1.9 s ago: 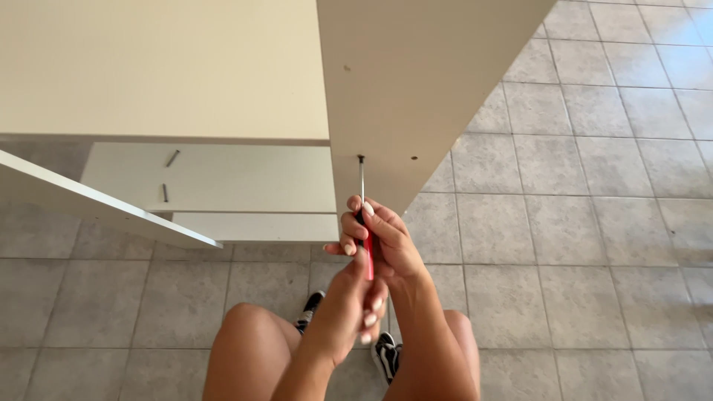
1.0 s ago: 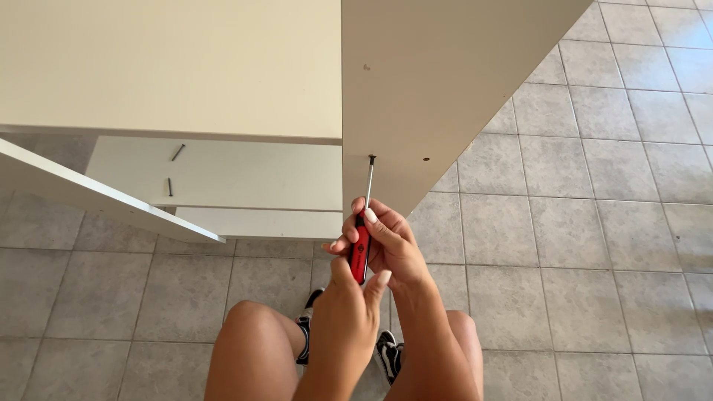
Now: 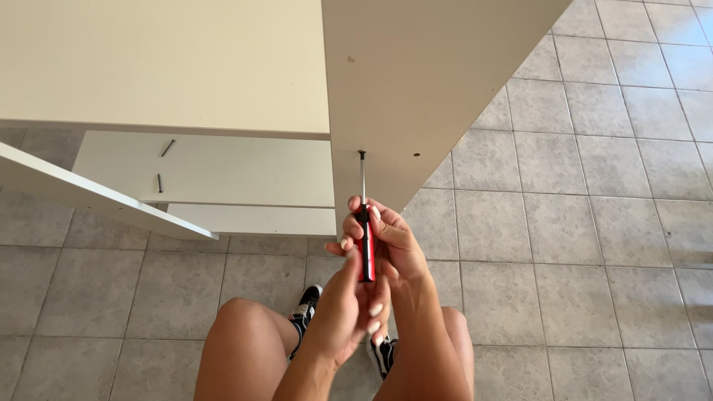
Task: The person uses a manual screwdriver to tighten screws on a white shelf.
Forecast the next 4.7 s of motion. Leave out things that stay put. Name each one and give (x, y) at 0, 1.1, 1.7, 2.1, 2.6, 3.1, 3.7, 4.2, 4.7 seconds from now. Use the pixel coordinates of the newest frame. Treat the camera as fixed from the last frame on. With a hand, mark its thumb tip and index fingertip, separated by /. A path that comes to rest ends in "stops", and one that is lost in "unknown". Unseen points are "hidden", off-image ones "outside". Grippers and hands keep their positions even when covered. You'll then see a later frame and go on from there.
red and black screwdriver: (364, 219) (353, 220) (359, 221) (354, 221) (351, 221) (351, 222) (355, 220) (351, 222) (347, 220)
left hand: (352, 245)/(379, 297) (359, 258)/(341, 271) (377, 265)/(354, 267) (338, 255)/(354, 280) (360, 266)/(336, 271) (335, 255)/(348, 283) (361, 256)/(362, 281) (364, 269)/(344, 263) (328, 251)/(337, 280)
right hand: (371, 213)/(353, 210) (357, 215)/(345, 214) (366, 213)/(351, 210) (359, 212)/(333, 209) (350, 225)/(343, 217) (359, 221)/(339, 205) (361, 216)/(349, 212) (358, 223)/(344, 215) (363, 219)/(328, 206)

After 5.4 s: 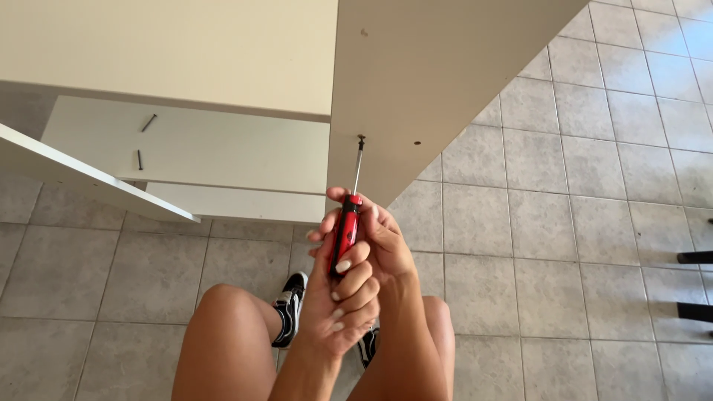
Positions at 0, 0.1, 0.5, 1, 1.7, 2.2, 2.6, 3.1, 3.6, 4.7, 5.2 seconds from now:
left hand: (331, 235)/(342, 270) (344, 240)/(357, 273) (349, 253)/(326, 256) (343, 242)/(372, 276) (352, 245)/(370, 290) (322, 243)/(334, 275) (347, 263)/(318, 258) (335, 252)/(348, 286) (353, 248)/(359, 282) (329, 245)/(340, 283) (336, 249)/(348, 284)
right hand: (369, 212)/(332, 194) (369, 218)/(346, 200) (349, 219)/(344, 205) (364, 212)/(343, 208) (353, 202)/(339, 212) (357, 218)/(320, 204) (339, 213)/(323, 217) (355, 211)/(330, 228) (356, 202)/(336, 228) (359, 216)/(327, 208) (347, 209)/(341, 219)

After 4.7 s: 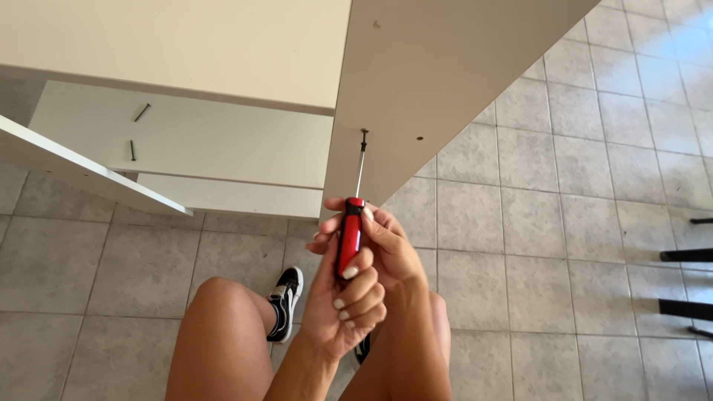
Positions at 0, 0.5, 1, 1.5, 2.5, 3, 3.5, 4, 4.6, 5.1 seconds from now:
red and black screwdriver: (353, 213) (353, 220) (356, 222) (359, 221) (357, 224) (358, 222) (352, 223) (346, 223) (346, 225) (352, 227)
left hand: (338, 242)/(349, 279) (344, 247)/(356, 281) (369, 266)/(341, 255) (346, 246)/(374, 281) (367, 270)/(346, 256) (334, 251)/(380, 277) (343, 254)/(357, 289) (349, 264)/(357, 277) (355, 270)/(353, 286) (336, 259)/(368, 290)
right hand: (367, 213)/(335, 206) (354, 207)/(348, 217) (349, 209)/(344, 223) (367, 217)/(347, 211) (346, 207)/(343, 226) (368, 227)/(344, 214) (360, 212)/(347, 217) (343, 224)/(340, 221) (347, 225)/(341, 223) (361, 232)/(343, 221)

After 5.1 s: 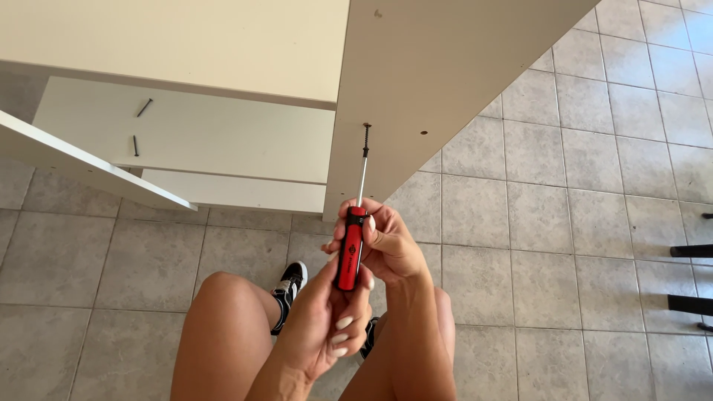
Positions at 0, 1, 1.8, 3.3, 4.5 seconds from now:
red and black screwdriver: (355, 221) (352, 224) (346, 224) (367, 282) (360, 266)
long dark screw: (367, 137) (365, 137) (368, 137) (366, 151) (375, 154)
left hand: (338, 254)/(372, 286) (356, 271)/(348, 285) (341, 267)/(359, 289) (382, 154)/(346, 163) (367, 146)/(373, 153)
right hand: (365, 226)/(346, 215) (342, 223)/(341, 217) (334, 222)/(338, 220) (353, 273)/(351, 266) (348, 257)/(347, 254)

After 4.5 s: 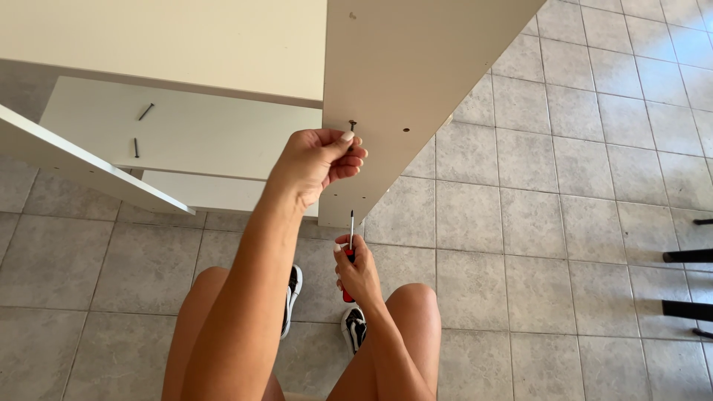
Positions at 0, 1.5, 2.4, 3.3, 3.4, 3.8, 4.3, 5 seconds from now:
red and black screwdriver: (350, 255) (329, 251) (383, 191) (403, 187) (405, 186) (407, 186) (411, 190) (413, 189)
long dark screw: (352, 133) (136, 147) (158, 143) stops
left hand: (352, 136)/(358, 142) (138, 154)/(136, 149) (270, 224)/(271, 224) (393, 259)/(392, 269) (399, 255)/(396, 255) (405, 212)/(415, 235) (411, 201)/(418, 238) (406, 221)/(419, 260)
right hand: (338, 247)/(337, 244) (318, 249)/(317, 250) (378, 205)/(382, 168) (405, 188)/(409, 165) (405, 191)/(410, 167) (406, 178)/(410, 160) (418, 197)/(397, 195) (415, 192)/(400, 200)

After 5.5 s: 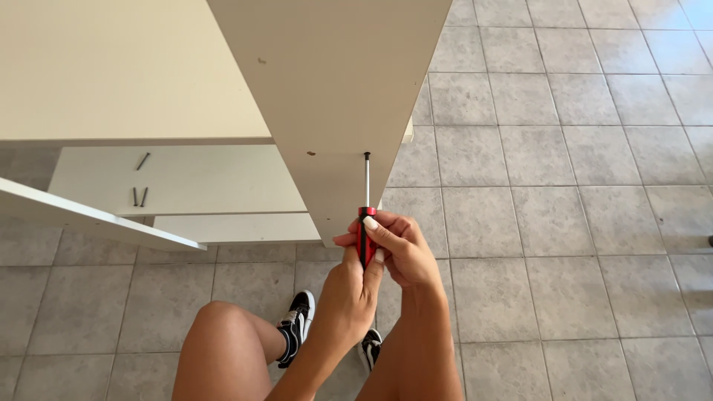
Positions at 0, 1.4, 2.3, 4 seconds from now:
left hand: (380, 253)/(375, 257) (344, 250)/(365, 280) (380, 271)/(399, 293) (313, 236)/(316, 260)
right hand: (367, 221)/(353, 233) (373, 232)/(346, 230) (361, 222)/(363, 234) (362, 222)/(371, 228)

